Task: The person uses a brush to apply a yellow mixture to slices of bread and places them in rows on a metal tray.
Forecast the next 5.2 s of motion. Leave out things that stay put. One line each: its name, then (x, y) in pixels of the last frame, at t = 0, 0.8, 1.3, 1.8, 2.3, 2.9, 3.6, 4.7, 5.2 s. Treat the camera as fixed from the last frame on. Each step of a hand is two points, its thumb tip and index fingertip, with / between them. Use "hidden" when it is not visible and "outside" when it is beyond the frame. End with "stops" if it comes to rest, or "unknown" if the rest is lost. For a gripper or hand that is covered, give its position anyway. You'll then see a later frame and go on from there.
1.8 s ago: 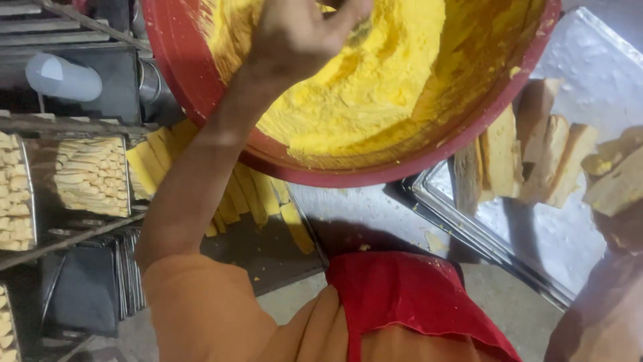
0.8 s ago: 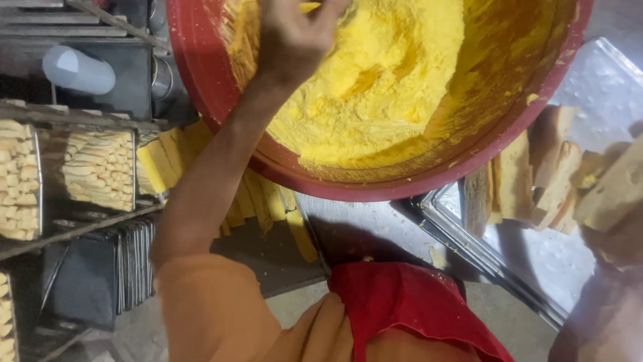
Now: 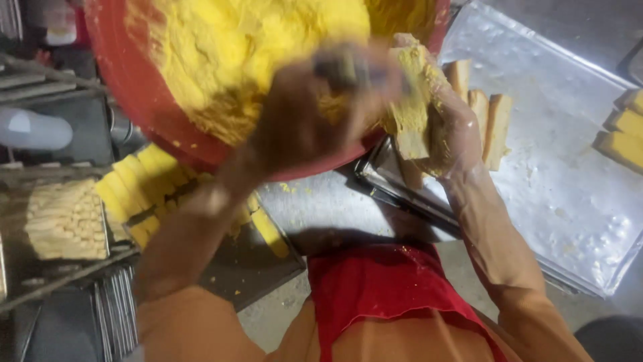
blue-handled brush: (362, 70) (327, 72) (313, 72) (238, 64) (299, 173) (256, 155) (369, 96) (441, 49) (438, 171)
wide bread slice: (410, 106) (483, 118) (490, 113) (485, 118) (471, 116) (471, 116) (428, 128) (437, 117) (448, 102)
right hand: (436, 83)/(410, 50) (514, 91)/(471, 80) (513, 102)/(486, 92) (513, 104)/(478, 95) (493, 97)/(458, 98) (493, 97)/(461, 97) (455, 99)/(422, 82) (468, 98)/(437, 76) (473, 97)/(445, 74)

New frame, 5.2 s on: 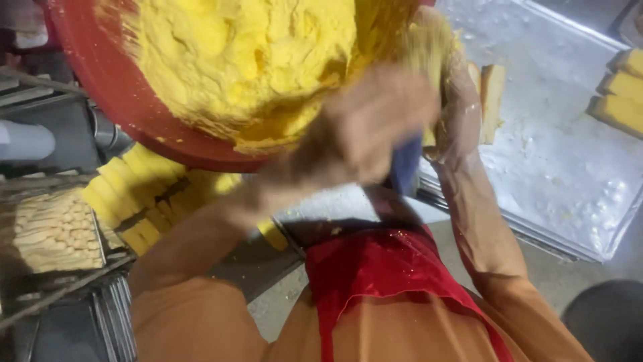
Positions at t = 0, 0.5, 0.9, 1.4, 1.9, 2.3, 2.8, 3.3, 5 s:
blue-handled brush: (410, 141) (393, 207) (270, 68) (250, 101) (378, 197) (360, 109) (327, 30) (250, 104) (336, 35)
wide bread slice: (427, 65) (426, 61) (461, 77) (481, 99) (414, 79) (404, 93) (409, 96) (441, 93) (392, 86)
left hand: (404, 104)/(422, 98) (413, 181)/(421, 169) (302, 107)/(305, 88) (272, 114)/(269, 112) (392, 149)/(405, 145) (388, 89)/(397, 82) (313, 28)/(315, 13) (269, 115)/(266, 117) (341, 62)/(341, 53)
right hand: (452, 59)/(423, 34) (468, 22)/(423, 19) (501, 40)/(448, 35) (499, 72)/(469, 70) (443, 39)/(403, 35) (432, 53)/(401, 41) (429, 61)/(412, 48) (481, 67)/(453, 53) (415, 57)/(390, 37)

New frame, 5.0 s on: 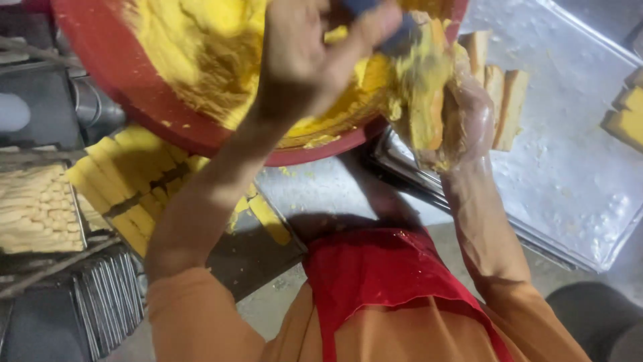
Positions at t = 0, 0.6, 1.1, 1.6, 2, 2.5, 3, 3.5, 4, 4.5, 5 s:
blue-handled brush: (394, 30) (382, 102) (295, 58) (264, 99) (438, 191) (469, 32) (446, 55) (355, 99) (390, 106) (307, 51) (222, 55)
wide bread slice: (429, 88) (429, 94) (520, 118) (468, 92) (452, 87) (479, 99) (495, 98) (578, 153) (611, 148) outside outside
left hand: (395, 60)/(396, 50) (403, 91)/(399, 82) (318, 74)/(313, 64) (269, 93)/(267, 85) (460, 140)/(474, 127) (504, 50)/(508, 35) (469, 62)/(480, 50) (380, 96)/(373, 86) (416, 110)/(405, 96) (302, 48)/(291, 36) (251, 73)/(248, 71)
right hand: (459, 60)/(433, 37) (459, 64)/(438, 43) (581, 83)/(520, 58) (552, 77)/(469, 67) (523, 50)/(452, 35) (559, 59)/(465, 43) (520, 89)/(486, 63) (601, 148)/(588, 116) (587, 162)/(627, 128) (496, 102)/(534, 72) (520, 111)/(529, 105)

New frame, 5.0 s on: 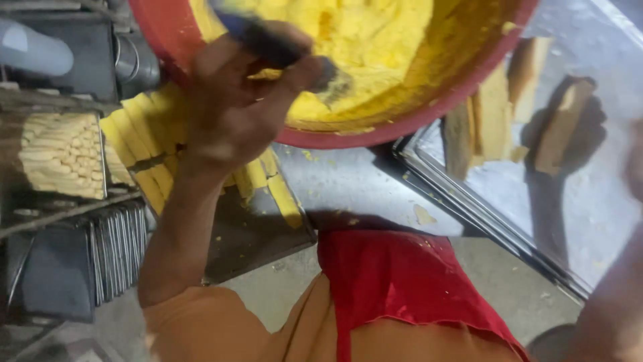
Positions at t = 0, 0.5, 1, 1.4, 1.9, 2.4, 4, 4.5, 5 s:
blue-handled brush: (281, 50) (325, 59) (337, 58) (359, 44) (567, 173) (525, 206) (281, 93) (490, 212) (468, 87)
narrow bread slice: hidden hidden hidden (616, 148) (608, 97) (610, 95) hidden (542, 100) (560, 88)
left hand: (310, 74)/(307, 70) (342, 73)/(338, 79) (353, 83)/(340, 87) (367, 31)/(365, 33) (611, 156)/(617, 147) (562, 207)/(580, 191) (299, 87)/(293, 85) (523, 186)/(543, 176) (484, 135)/(491, 132)
right hand: (581, 143)/(592, 137) (556, 159)/(570, 147) (549, 152)/(564, 131) (628, 143)/(622, 115) (607, 82)/(572, 45) (603, 74)/(575, 50) unknown

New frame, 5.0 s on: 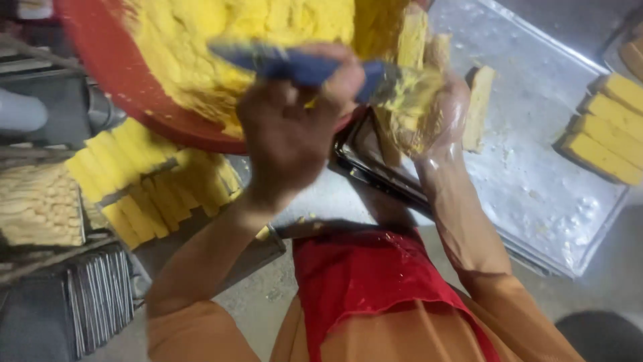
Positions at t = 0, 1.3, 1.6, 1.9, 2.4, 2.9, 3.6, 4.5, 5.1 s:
blue-handled brush: (332, 72) hidden (252, 25) (237, 32) (325, 96) (139, 190) (85, 315) (109, 312) (172, 262)
narrow bread slice: (412, 65) (431, 111) (429, 114) (399, 117) (380, 110) (308, 153) (208, 245) (210, 246) (278, 257)
right hand: (441, 65)/(418, 33) (459, 88)/(430, 70) (460, 90)/(435, 69) (420, 87)/(390, 64) (406, 78)/(383, 59) (336, 127)/(310, 109) (233, 219)/(203, 207) (242, 240)/(237, 220) (456, 214)/(452, 208)

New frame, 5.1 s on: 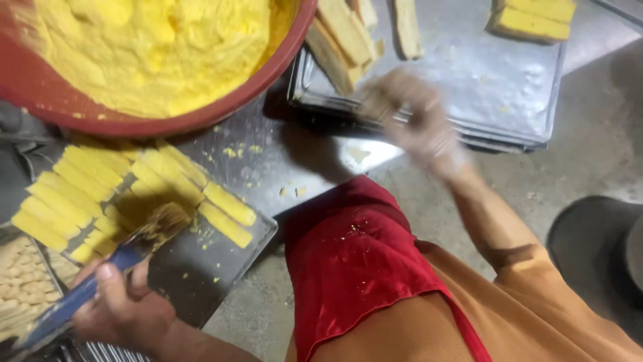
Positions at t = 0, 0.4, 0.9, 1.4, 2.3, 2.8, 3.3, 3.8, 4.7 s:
blue-handled brush: (109, 269) (114, 208) (97, 160) (76, 86) (172, 35) (327, 24) (351, 69) (282, 83) outside
crust-edged bread slice: (407, 28) outside (409, 16) (466, 30) (409, 42) (351, 35) (355, 16) (338, 32) (376, 49)
left hand: (108, 270)/(96, 263) (119, 200)/(106, 192) (83, 154)/(75, 152) (73, 81)/(62, 66) (160, 20)/(168, 22) (357, 30)/outside (364, 54)/(365, 28) (297, 47)/(300, 42) outside
right hand: (378, 117)/(372, 111) (394, 13)/outside outside outside (421, 2)/(384, 8) (373, 0)/outside outside outside outside

